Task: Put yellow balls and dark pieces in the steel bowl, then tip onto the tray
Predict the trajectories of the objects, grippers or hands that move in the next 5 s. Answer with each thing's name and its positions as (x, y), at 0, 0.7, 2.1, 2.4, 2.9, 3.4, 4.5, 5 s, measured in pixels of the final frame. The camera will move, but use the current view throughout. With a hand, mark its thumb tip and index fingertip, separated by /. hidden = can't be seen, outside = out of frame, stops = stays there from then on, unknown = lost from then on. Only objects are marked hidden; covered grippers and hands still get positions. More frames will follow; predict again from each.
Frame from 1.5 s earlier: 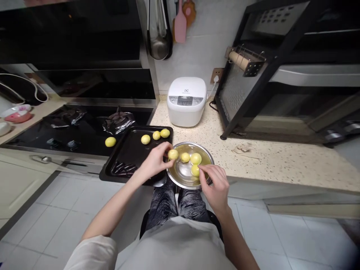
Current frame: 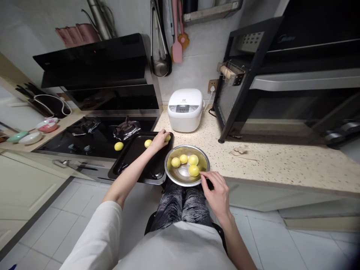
yellow ball: (168, 138) (185, 168) (187, 167) (184, 166) stops
yellow ball: (159, 140) (159, 140) (159, 140) (159, 140) (159, 140) (160, 140) (176, 171) (175, 170)
left hand: (167, 141)/(170, 136) (181, 174)/(188, 165) (186, 171)/(190, 162) (181, 172)/(183, 160) (180, 163)/(182, 155) (160, 144)/(163, 139) (178, 169)/(180, 170) (153, 151)/(156, 144)
right hand: (203, 176)/(199, 175) (192, 178)/(190, 170) (195, 168)/(194, 164) (188, 177)/(186, 175) (180, 182)/(179, 171) (181, 183)/(179, 172) (186, 182)/(184, 172) (186, 186)/(183, 176)

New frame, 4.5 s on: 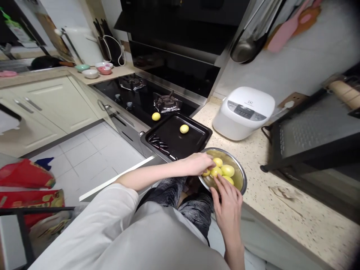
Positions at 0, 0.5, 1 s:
yellow ball: (184, 129) (185, 127) (207, 150)
left hand: (206, 170)/(208, 172) (185, 137)/(192, 132) (206, 158)/(214, 152)
right hand: (212, 189)/(212, 177) (212, 193)/(211, 181) (228, 199)/(231, 183)

